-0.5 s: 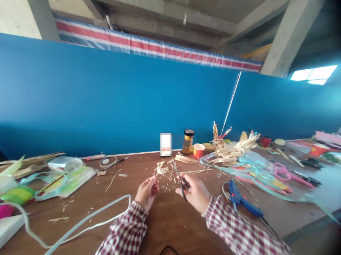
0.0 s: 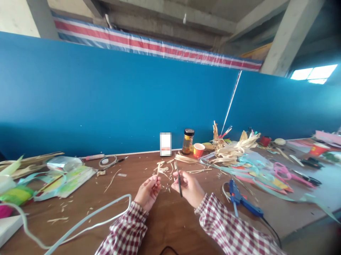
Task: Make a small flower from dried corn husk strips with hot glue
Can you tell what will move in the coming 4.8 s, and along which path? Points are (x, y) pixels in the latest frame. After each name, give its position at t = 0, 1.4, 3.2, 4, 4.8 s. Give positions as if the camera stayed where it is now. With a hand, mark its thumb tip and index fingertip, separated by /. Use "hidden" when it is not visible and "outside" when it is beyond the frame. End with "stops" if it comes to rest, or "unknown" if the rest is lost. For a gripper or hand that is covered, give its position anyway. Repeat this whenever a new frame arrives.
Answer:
small corn husk flower piece: (158, 172) (176, 196) (174, 195) stops
left hand: (157, 178)/(157, 176) (174, 189)/(173, 192) (173, 188)/(170, 190) (171, 186)/(171, 186) (173, 190)/(173, 185)
right hand: (172, 185)/(174, 174) (173, 193)/(171, 185) unknown

